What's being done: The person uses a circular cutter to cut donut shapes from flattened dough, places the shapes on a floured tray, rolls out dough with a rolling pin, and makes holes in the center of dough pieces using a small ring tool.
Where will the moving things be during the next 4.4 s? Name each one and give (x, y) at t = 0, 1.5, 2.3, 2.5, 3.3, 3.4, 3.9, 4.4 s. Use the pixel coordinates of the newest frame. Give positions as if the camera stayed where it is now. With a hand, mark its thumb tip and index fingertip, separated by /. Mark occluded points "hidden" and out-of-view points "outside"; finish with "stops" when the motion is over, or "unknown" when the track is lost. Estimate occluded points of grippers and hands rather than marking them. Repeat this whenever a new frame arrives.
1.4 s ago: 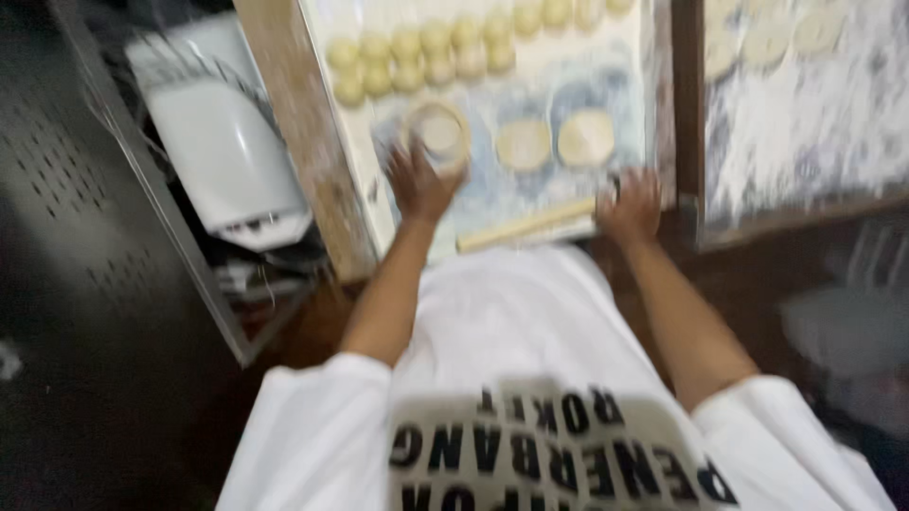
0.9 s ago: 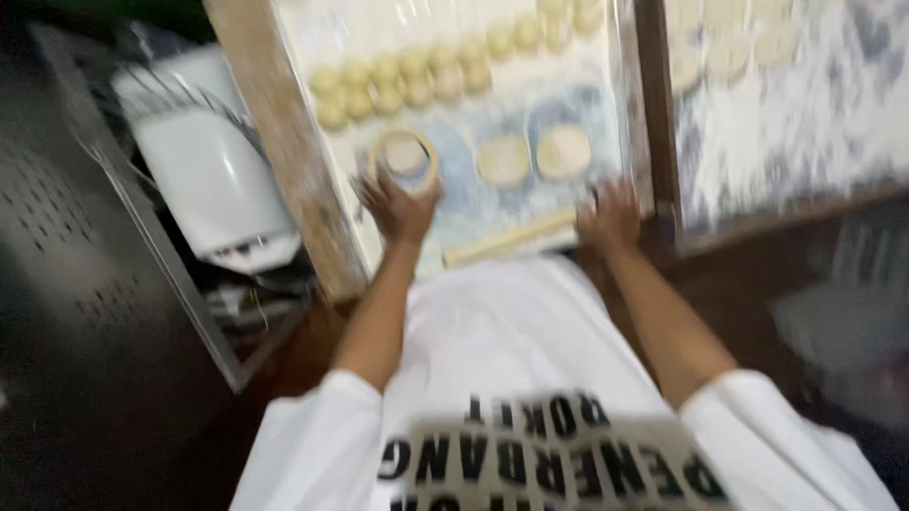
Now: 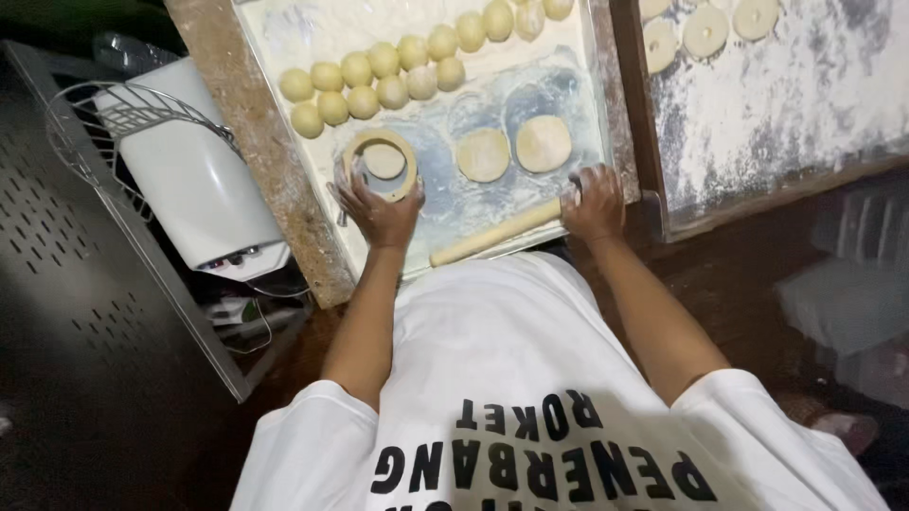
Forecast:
wooden ring cutter: (379, 165) (449, 182) (478, 177) (482, 187) (471, 159) (470, 205) (491, 179) (473, 133)
flat dough disc: (481, 153) (466, 163) (496, 171) (492, 175) (490, 144) (484, 196) (520, 175) (501, 119)
left hand: (423, 196)/(363, 176) (490, 224)/(462, 172) (497, 209)/(473, 154) (498, 213)/(477, 159) (496, 213)/(469, 161) (491, 213)/(462, 163) (503, 210)/(479, 154) (498, 193)/(463, 143)
right hand: (567, 200)/(582, 181) (568, 228)/(577, 209) (577, 192)/(589, 178) (576, 205)/(581, 193) (569, 208)/(578, 193) (569, 205)/(576, 189) (568, 200)/(575, 187) (570, 197)/(578, 183)

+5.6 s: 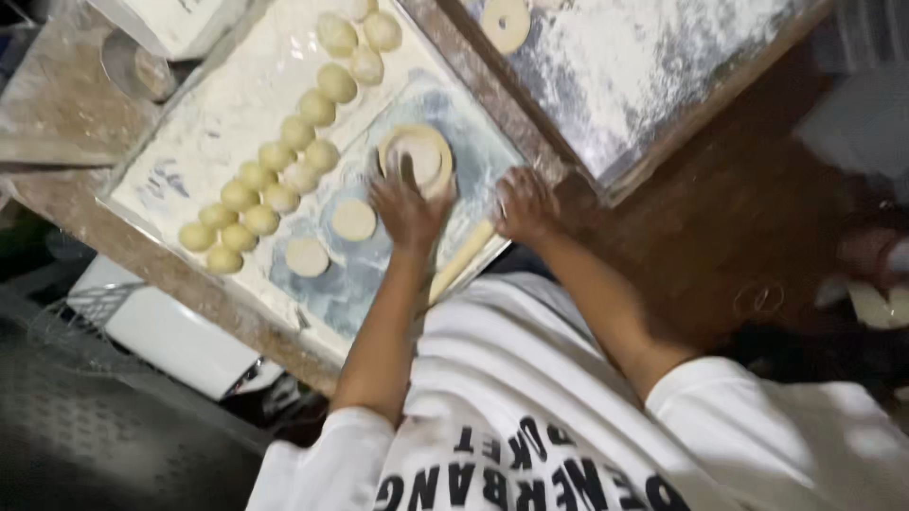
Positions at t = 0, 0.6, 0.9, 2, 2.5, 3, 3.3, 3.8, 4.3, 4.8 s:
wooden ring cutter: (416, 160) (459, 172) (419, 181) (424, 168) (453, 179) (429, 119) (449, 187) (439, 149) (370, 227) (370, 228)
flat dough disc: (416, 156) (467, 173) (414, 175) (417, 163) (460, 188) (429, 113) (448, 190) (446, 145) (421, 154) (421, 154)
left hand: (469, 196)/(417, 155) (493, 205)/(456, 151) (464, 202)/(414, 165) (467, 184)/(411, 151) (477, 187)/(435, 146) (474, 185)/(440, 140) (468, 194)/(434, 150) (478, 202)/(434, 150) (414, 230)/(341, 228) (426, 237)/(363, 223)
right hand: (493, 207)/(495, 190) (492, 225)/(498, 203) (494, 225)/(507, 201) (494, 208)/(504, 183) (500, 210)/(510, 178) (503, 215)/(514, 183) (502, 207)/(514, 174) (502, 214)/(505, 185) (501, 219)/(509, 194) (500, 221)/(512, 192)

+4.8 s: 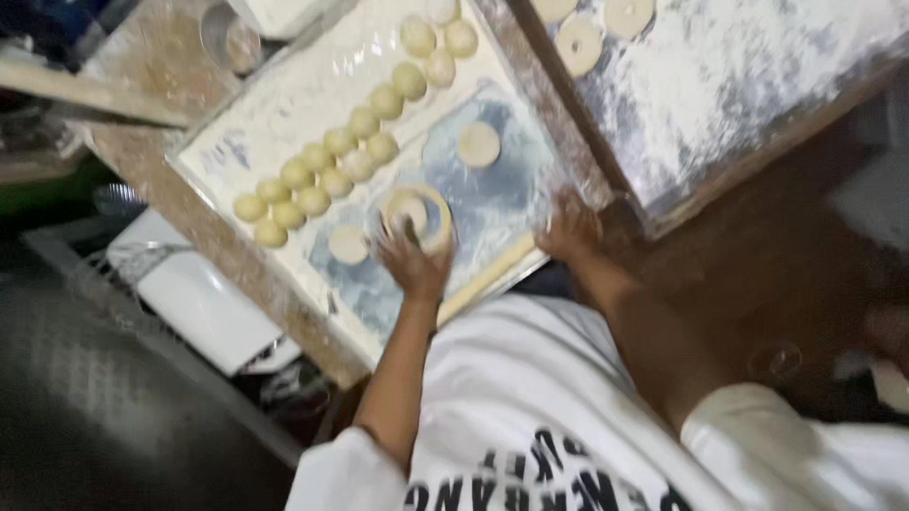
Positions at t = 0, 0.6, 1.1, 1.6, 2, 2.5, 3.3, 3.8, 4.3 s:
wooden ring cutter: (415, 220) (401, 207) (400, 241) (364, 221) (372, 280) (393, 326) stops
flat dough disc: (348, 244) (348, 244) (348, 244) (359, 220) (382, 234) stops
flat dough disc: (409, 216) (394, 202) (437, 211) stops
small metal hole cutter: (332, 302) (332, 302) (332, 302) (332, 302) (332, 302) (328, 315) (360, 271) (371, 252) (381, 242)
left hand: (465, 237)/(409, 214) (462, 243)/(398, 221) (442, 248)/(364, 243) (419, 249)/(344, 242) (412, 292)/(339, 288) (329, 314)/(326, 315) (359, 268)/(364, 257) (367, 246)/(379, 239) (377, 241)/(388, 237)

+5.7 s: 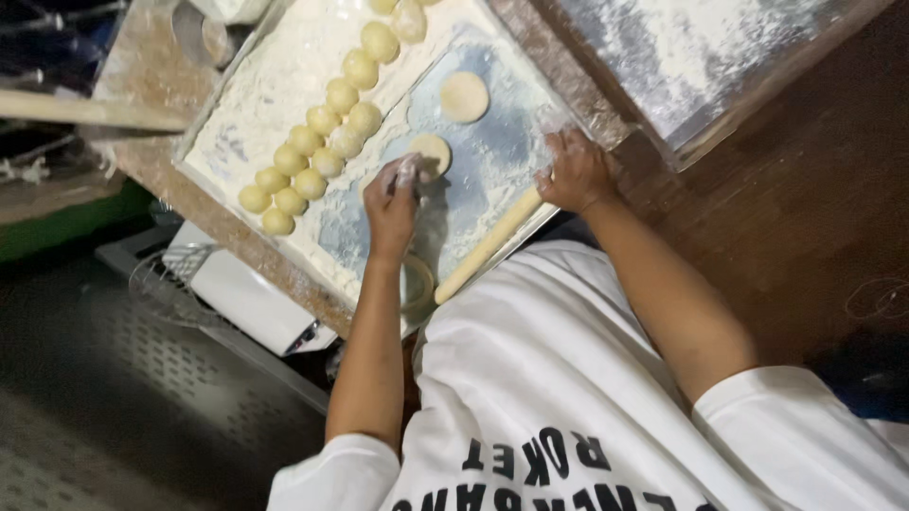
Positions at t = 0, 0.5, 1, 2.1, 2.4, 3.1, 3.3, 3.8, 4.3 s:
flat dough disc: (429, 155) hidden hidden (442, 160) (429, 158) (450, 219) (468, 222) (487, 210) (512, 152)
flat dough disc: (463, 97) (463, 97) (463, 97) (498, 142) (505, 122) outside outside outside outside
small metal hole cutter: (412, 165) (463, 99) (465, 90) hidden hidden hidden hidden hidden hidden
left hand: (410, 157)/(424, 150) (462, 90)/(473, 88) (468, 83)/(479, 89) (445, 155)/(424, 147) (430, 168)/(409, 159) (449, 223)/(429, 217) (465, 225)/(446, 220) (476, 217)/(462, 212) (503, 162)/(467, 149)
right hand: (549, 162)/(553, 137) (550, 161)/(551, 137) (549, 156)/(552, 133) (498, 157)/(491, 141) (510, 134)/(494, 102) outside outside outside (614, 54)/(588, 34)

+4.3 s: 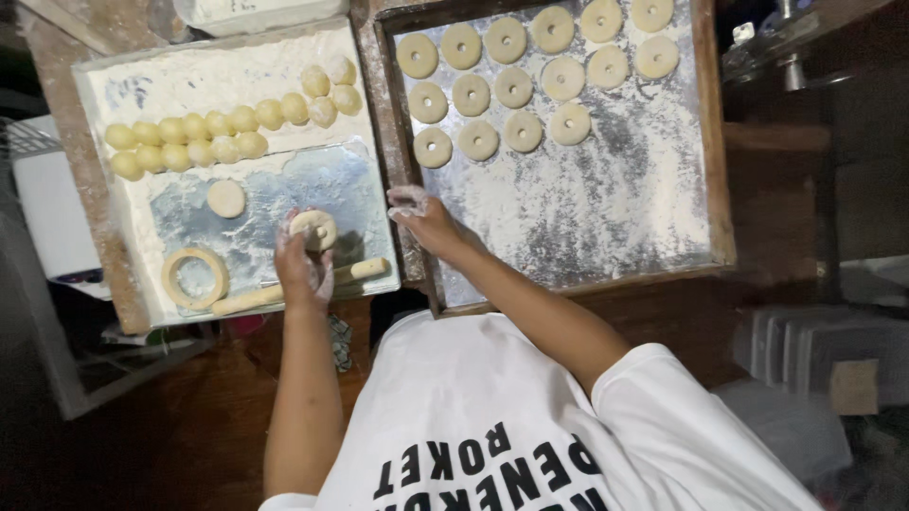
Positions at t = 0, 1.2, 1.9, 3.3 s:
flat dough disc: (313, 230) (331, 234) (616, 124) (552, 116)
left hand: (311, 234)/(297, 210) (307, 221)/(314, 209) (377, 234)/(370, 219) (220, 203)/(204, 180)
right hand: (395, 213)/(394, 193) (359, 179)/(339, 195) (637, 107)/(625, 109) (347, 241)/(342, 203)

